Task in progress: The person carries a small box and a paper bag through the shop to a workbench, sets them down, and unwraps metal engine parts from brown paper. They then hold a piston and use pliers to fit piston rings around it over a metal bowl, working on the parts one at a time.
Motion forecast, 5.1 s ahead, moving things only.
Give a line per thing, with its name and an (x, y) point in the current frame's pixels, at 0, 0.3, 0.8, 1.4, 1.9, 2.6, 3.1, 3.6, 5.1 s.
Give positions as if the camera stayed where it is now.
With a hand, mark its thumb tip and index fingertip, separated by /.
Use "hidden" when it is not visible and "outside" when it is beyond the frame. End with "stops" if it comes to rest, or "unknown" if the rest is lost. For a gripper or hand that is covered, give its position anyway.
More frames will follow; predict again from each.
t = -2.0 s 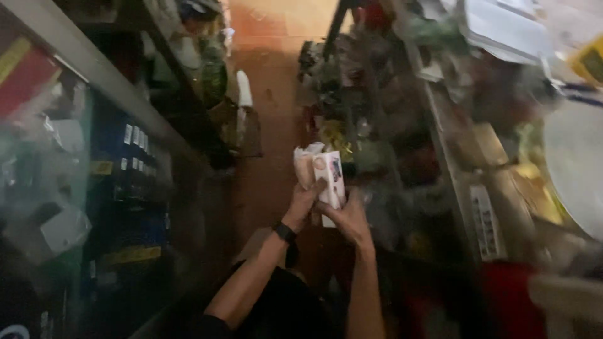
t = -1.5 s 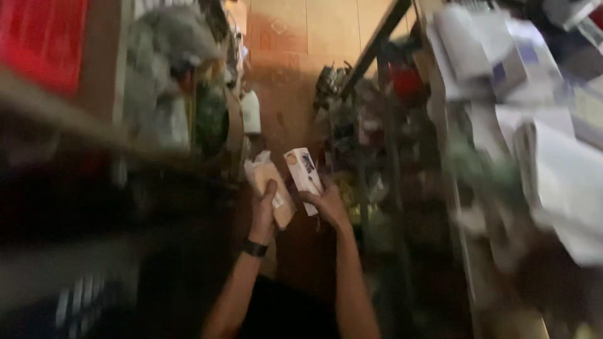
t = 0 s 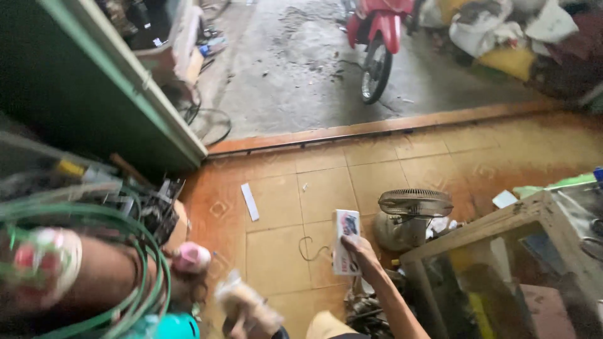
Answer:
small white printed box: (347, 242) (352, 200) (412, 102) (526, 50) outside outside outside outside outside
clear plastic bag: (245, 301) (315, 184) (419, 64) (540, 20) outside outside outside outside outside
brown wrapping paper: (249, 305) (315, 189) (416, 67) (539, 23) outside outside outside outside outside
left hand: (251, 311)/(253, 300) (309, 185)/(313, 180) (417, 59)/(421, 61) (542, 12)/(547, 15) outside outside outside outside outside
right hand: (342, 241)/(337, 243) (357, 197)/(347, 194) (406, 107)/(409, 105) (520, 52)/(522, 56) outside outside outside outside outside

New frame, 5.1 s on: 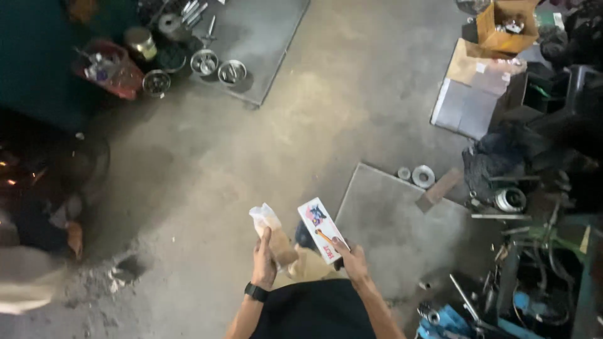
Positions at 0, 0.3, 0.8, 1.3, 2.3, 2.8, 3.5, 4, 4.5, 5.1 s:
small white printed box: (323, 230) (266, 119) outside outside outside (225, 44) (223, 49) stops
clear plastic bag: (272, 234) (249, 103) outside outside outside (244, 34) (238, 32) (242, 37) (246, 31) (240, 30)
brown wrapping paper: (276, 241) (268, 124) outside outside (246, 5) (245, 32) (238, 31) (243, 35) (246, 29) (242, 28)
left hand: (267, 233)/(270, 226) (246, 127)/(263, 121) outside outside outside (243, 29)/(247, 35) (241, 34)/(239, 37) (249, 41)/(249, 46) (241, 30)/(240, 34) (240, 21)/(242, 29)
right hand: (335, 242)/(333, 250) (278, 123)/(282, 116) outside outside outside (229, 39)/(222, 42) (237, 22)/(237, 31) (242, 32)/(242, 33) (237, 28)/(239, 30) (221, 35)/(221, 36)

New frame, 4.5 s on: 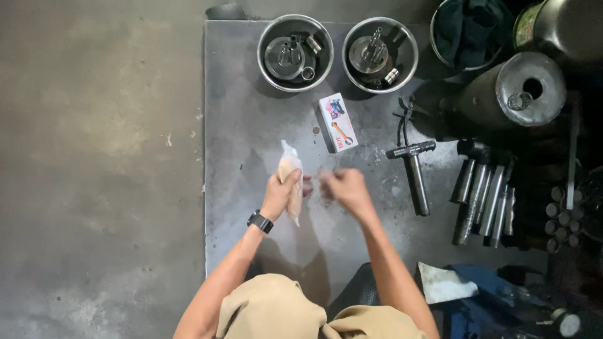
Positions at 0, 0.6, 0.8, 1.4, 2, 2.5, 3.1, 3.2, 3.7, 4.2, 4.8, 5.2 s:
clear plastic bag: (291, 181) (320, 190) (307, 190) (304, 198) (310, 201) (299, 194) (301, 183) (299, 181) (280, 198) (296, 191) (315, 190) (291, 194)
brown wrapping paper: (291, 186) (314, 196) (303, 196) (301, 204) (308, 207) (294, 202) (300, 188) (298, 188) (281, 184) (300, 175) (321, 184) (357, 175)
black-handled pliers: (403, 121) (403, 121) (403, 121) (409, 136) (322, 169) (374, 161) (366, 174) stops
left hand: (300, 171)/(307, 171) (324, 209)/(319, 201) (313, 203)/(308, 198) (309, 205)/(307, 202) (314, 212)/(309, 212) (300, 213)/(300, 208) (304, 183)/(300, 165) (303, 174)/(302, 159) (261, 140)/(269, 150) (282, 139)/(291, 149) (306, 177)/(305, 175) (278, 171)/(280, 170)
right hand: (319, 179)/(318, 182) (361, 152)/(364, 152) (394, 126)/(421, 104) (395, 135)/(403, 133) (325, 180)/(330, 173) (374, 177)/(381, 163) (310, 170)/(312, 167) (308, 169)/(310, 165) (298, 262)/(290, 256) (301, 187)/(305, 167) (334, 169)/(326, 165) (384, 166)/(375, 159)

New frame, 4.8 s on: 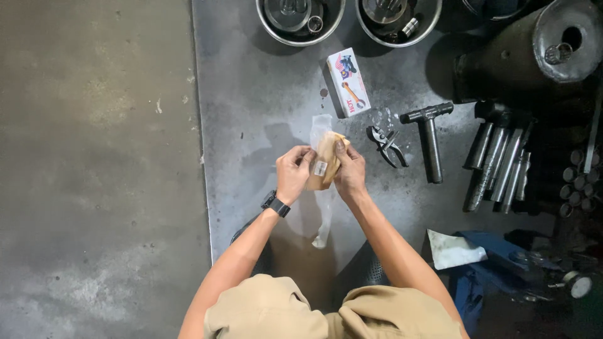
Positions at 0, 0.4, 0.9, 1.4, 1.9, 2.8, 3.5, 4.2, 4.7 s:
clear plastic bag: (321, 166) (295, 170) (249, 125) (249, 125) (286, 147) (262, 181) stops
brown wrapping paper: (328, 159) (365, 149) (314, 165) (320, 165) (338, 149) (327, 163) (335, 161) (344, 176) (321, 127)
left hand: (312, 152)/(311, 150) (281, 146)/(282, 145) (320, 158)/(319, 148) (257, 134)/(243, 128) (285, 177)/(287, 158) (311, 156)/(315, 141) (321, 167)/(321, 148) (332, 182)/(332, 167) (287, 146)/(298, 142)
right hand: (341, 142)/(332, 138) (394, 137)/(384, 130) (341, 150)/(332, 147) (326, 169)/(333, 166) (343, 154)/(344, 157) (348, 154)/(339, 157) (378, 140)/(383, 134) (349, 139)/(350, 149) (314, 179)/(315, 171)

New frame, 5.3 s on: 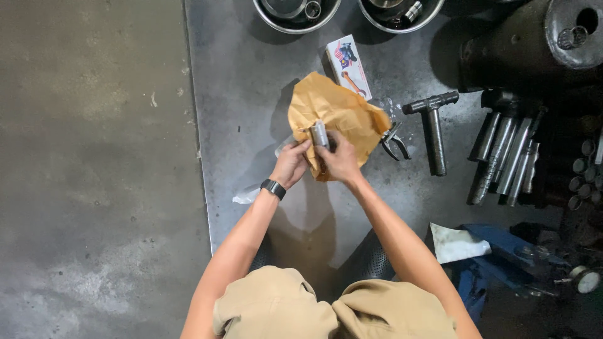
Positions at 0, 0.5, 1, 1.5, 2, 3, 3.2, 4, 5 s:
copper-coloured connecting rod: (306, 158) (307, 148) (313, 150) (321, 144) (315, 143) (309, 145) (310, 146) (306, 153) (305, 117)
plastic-wrapped steel pin: (319, 136) (333, 128) (337, 129) (337, 129) (337, 129) (337, 129) (337, 129) (337, 129) (337, 137)
small copper needle bearing: (309, 169) (311, 164) (319, 154) (328, 141) (323, 136) (332, 148) (334, 148) (325, 153) hidden
left hand: (304, 140)/(312, 133) (294, 150)/(297, 136) (299, 160)/(307, 133) (328, 150)/(329, 134) (320, 148)/(321, 139) (316, 153)/(319, 145) (324, 158)/(321, 139) (320, 161)/(318, 143) (313, 139)/(307, 120)
right hand: (318, 146)/(325, 133) (331, 154)/(334, 147) (323, 167)/(321, 161) (366, 127)/(362, 119) (340, 150)/(338, 140) (330, 157)/(335, 153) (333, 157)/(341, 155) (325, 159)/(333, 142) (338, 148)/(341, 135)

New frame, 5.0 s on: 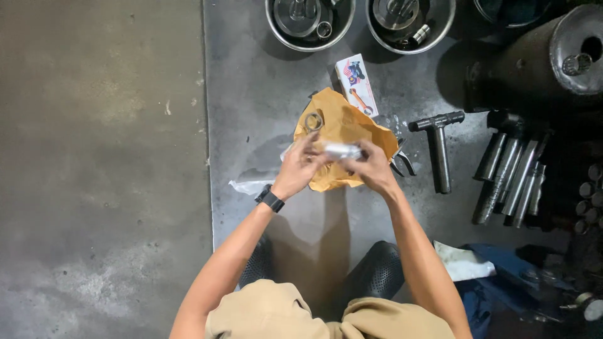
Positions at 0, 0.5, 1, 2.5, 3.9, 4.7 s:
plastic-wrapped steel pin: (343, 152) (328, 155) (332, 152) (332, 157) (331, 162) (320, 179)
left hand: (320, 153)/(315, 134) (329, 170)/(326, 157) (321, 160)/(327, 149) (341, 173)/(332, 152) (333, 176)/(333, 162) (302, 151)/(309, 172)
right hand: (344, 162)/(347, 150) (342, 155)/(338, 146) (352, 154)/(353, 152) (345, 169)/(342, 156) (342, 169)/(341, 162) (329, 169)/(327, 170)

